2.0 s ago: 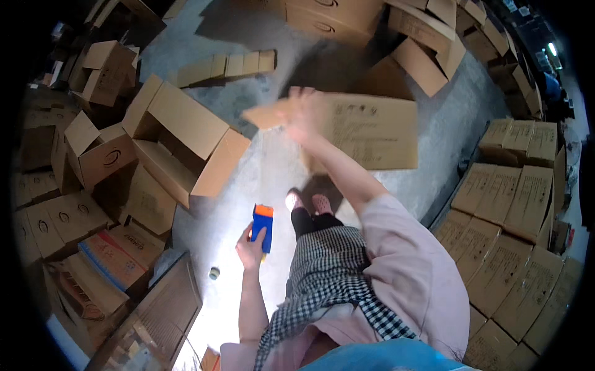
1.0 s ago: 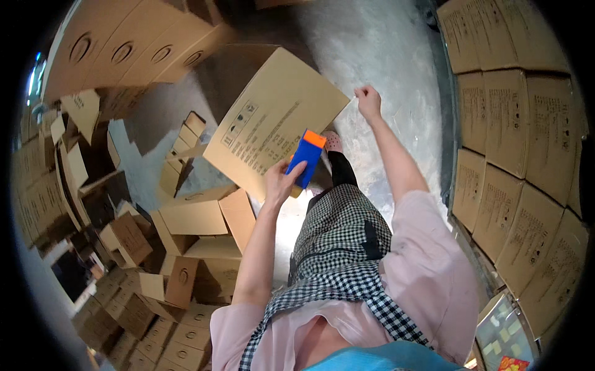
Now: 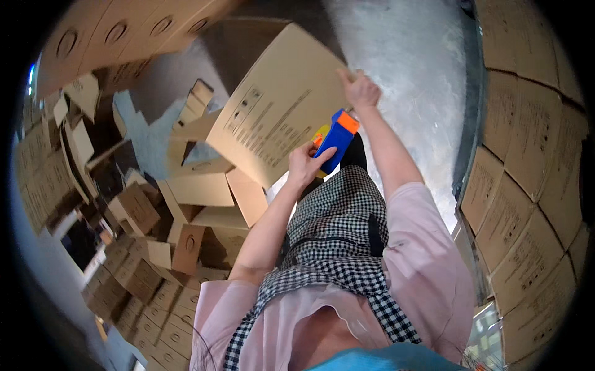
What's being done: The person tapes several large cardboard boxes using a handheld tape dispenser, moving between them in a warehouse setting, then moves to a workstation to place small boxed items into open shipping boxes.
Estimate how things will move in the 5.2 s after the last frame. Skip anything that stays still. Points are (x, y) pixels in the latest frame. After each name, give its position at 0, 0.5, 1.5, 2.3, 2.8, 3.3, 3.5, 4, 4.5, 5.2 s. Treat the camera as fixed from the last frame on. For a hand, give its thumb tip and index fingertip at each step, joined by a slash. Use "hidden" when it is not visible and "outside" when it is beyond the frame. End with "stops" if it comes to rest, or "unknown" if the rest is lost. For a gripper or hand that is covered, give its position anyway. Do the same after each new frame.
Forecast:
blue and orange tape dispenser: (336, 141) (257, 209) (255, 208) (255, 227) (266, 203) (269, 201) (270, 198) (272, 192) (257, 189) (257, 182)
large vacuum flask cardboard box: (279, 102) (279, 113) (255, 132) (262, 133) (268, 131) (272, 124) (271, 124) (273, 122) (283, 99) (288, 93)
left hand: (328, 153)/(315, 155) (255, 217)/(251, 217) (251, 212)/(249, 208) (251, 238)/(248, 231) (262, 209)/(259, 209) (267, 207)/(261, 200) (268, 206)/(264, 199) (274, 196)/(269, 192) (257, 189)/(250, 195) (253, 163)/(247, 164)
right hand: (336, 74)/(354, 75) (351, 59)/(370, 64) (305, 140)/(318, 136) (262, 206)/(259, 207) (281, 176)/(282, 174) (290, 167)/(298, 155) (276, 182)/(260, 171) (283, 182)/(264, 178) (273, 195)/(265, 179) (372, 68)/(376, 68)

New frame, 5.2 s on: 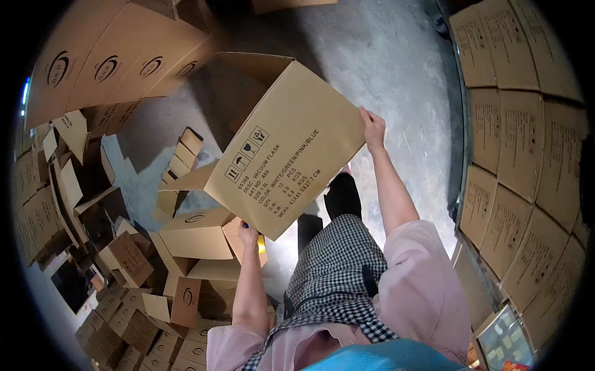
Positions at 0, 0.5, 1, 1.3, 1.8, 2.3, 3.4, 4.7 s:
blue and orange tape dispenser: (256, 237) (255, 239) (254, 241) (298, 208) (376, 180) (388, 167) (386, 161) (258, 208)
large vacuum flask cardboard box: (279, 144) (325, 92) (308, 96) (318, 117) (318, 117) (318, 117) (318, 117) (317, 124)
left hand: (250, 218)/(244, 220) (268, 224)/(265, 224) (253, 239)/(247, 236) (292, 229)/(281, 211) (373, 190)/(354, 181) (390, 167)/(373, 167) (390, 164)/(372, 164) (254, 216)/(249, 211)
right hand: (362, 110)/(365, 109) (246, 315)/(235, 288) (299, 136)/(312, 102) (337, 141)/(327, 149) (404, 148)/(402, 149) (417, 127)/(418, 134) (393, 138)/(399, 142) (338, 153)/(362, 162)

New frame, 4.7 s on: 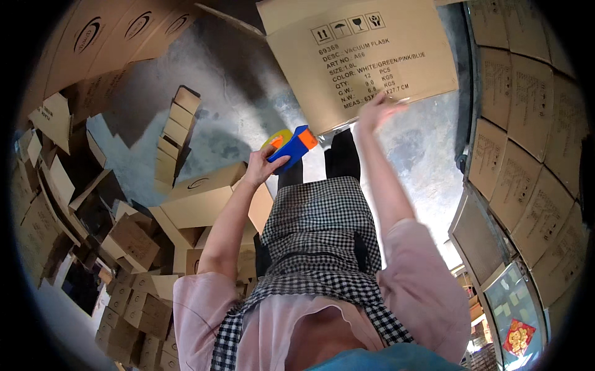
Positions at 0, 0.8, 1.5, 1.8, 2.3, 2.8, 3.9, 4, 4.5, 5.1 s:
blue and orange tape dispenser: (291, 149) (267, 139) (289, 123) (316, 117) hidden (255, 186) (316, 266) (310, 267) (297, 216) (311, 244)
large vacuum flask cardboard box: (358, 60) (361, 60) (362, 53) (388, 45) hidden hidden hidden hidden hidden hidden
large vacuum flask cardboard box: (206, 204) (206, 204) (206, 204) (206, 204) (206, 204) (206, 204) (219, 227) (214, 228) (254, 124) (255, 133)
left hand: (287, 159)/(279, 153) (294, 137)/(283, 133) (322, 111)/(301, 96) (343, 111)/(315, 105) unknown
right hand: (384, 92)/(407, 106) (372, 105)/(388, 121) (454, 84)/(460, 91) (483, 63)/(479, 74) unknown

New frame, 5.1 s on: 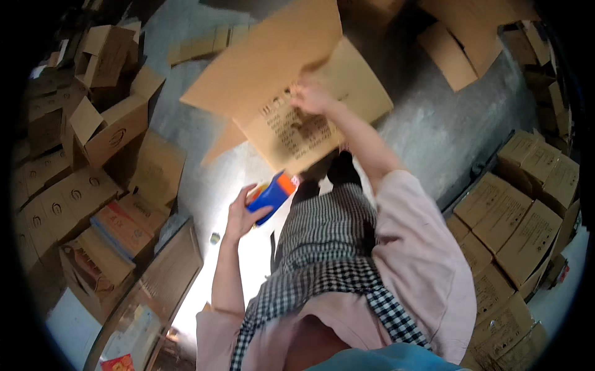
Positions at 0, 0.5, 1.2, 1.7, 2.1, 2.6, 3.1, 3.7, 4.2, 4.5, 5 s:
blue and orange tape dispenser: (271, 197) (343, 162) (354, 137) (265, 202) (258, 213) (275, 188) (248, 173) (267, 186) (288, 185) (277, 199) (293, 145)
large vacuum flask cardboard box: (307, 102) (307, 103) (307, 103) (304, 111) (309, 116) (299, 115) (314, 108) (297, 105) (387, 88) (388, 89) (369, 112)
left hand: (272, 209)/(259, 188) (339, 174)/(331, 162) (354, 139)/(341, 142) (263, 206)/(258, 206) (254, 218)/(249, 218) (276, 194)/(268, 187) (268, 163)/(254, 161) (274, 165)/(264, 169) (287, 177)/(283, 175) (276, 194)/(270, 192) (298, 142)/(290, 142)
right hand: (291, 94)/(294, 86) (359, 133)/(356, 135) (379, 101)/(389, 99) (369, 80)/(382, 86) (375, 77)/(389, 82) (339, 130)/(354, 133) (323, 161)/(300, 146) (390, 88)/(385, 87) (340, 156)/(361, 132) (339, 146)/(349, 134) (346, 147)/(338, 146)

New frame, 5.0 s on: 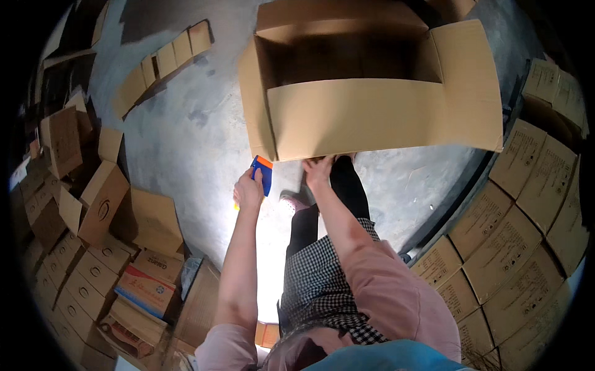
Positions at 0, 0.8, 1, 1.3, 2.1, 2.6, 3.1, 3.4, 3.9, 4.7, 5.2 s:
blue and orange tape dispenser: (259, 176) (252, 88) (232, 80) (215, 73) (274, 88) (276, 102) (272, 98) (249, 101) (215, 137) (308, 120) (369, 151)
large vacuum flask cardboard box: (358, 88) (339, 25) (336, 22) (359, 24) (401, 73) (402, 75) (411, 70) (433, 64) (469, 38) (396, 12) (417, 53)
left hand: (262, 172)/(255, 172) (266, 70)/(241, 59) (237, 61)/(222, 47) (223, 57)/(222, 53) (309, 75)/(285, 74) (311, 86)/(282, 91) (303, 83)/(276, 89) (282, 75)/(263, 89) (216, 125)/(198, 116) (279, 143)/(274, 105) (371, 161)/(362, 126)
right hand: (337, 149)/(329, 148) (349, 51)/(361, 23) (393, 31)/(440, 29) (440, 43)/(456, 48) (353, 95)/(370, 75) (367, 143)/(379, 156) (466, 132)/(459, 132) (517, 133)/(510, 129) (351, 114)/(381, 69) (408, 117)/(410, 86) (411, 153)/(404, 145)

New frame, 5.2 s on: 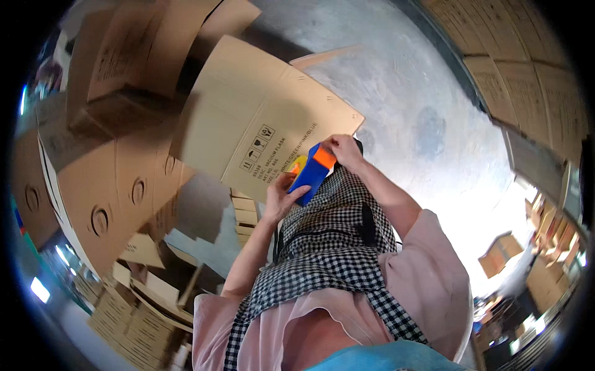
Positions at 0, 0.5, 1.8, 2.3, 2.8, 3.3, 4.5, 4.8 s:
blue and orange tape dispenser: (311, 174) (317, 159) (326, 164) (285, 210) (277, 214) (268, 220) (261, 182) (248, 190)
large vacuum flask cardboard box: (274, 125) (274, 125) (274, 125) (271, 127) (280, 134) (262, 148) (267, 113) (249, 114)
left hand: (306, 187)/(298, 179) (316, 161)/(310, 166) (322, 165)/(315, 171) (284, 215)/(279, 214) (274, 220)/(269, 217) (268, 223)/(265, 221) (268, 179)/(256, 170) (259, 183)/(253, 177)
right hand: (327, 140)/(324, 141) (363, 80)/(365, 81) (342, 106)/(355, 102) (328, 86)/(346, 88) (344, 82)/(363, 77) (308, 134)/(332, 127) (357, 74)/(374, 79) (348, 57)/(365, 58)

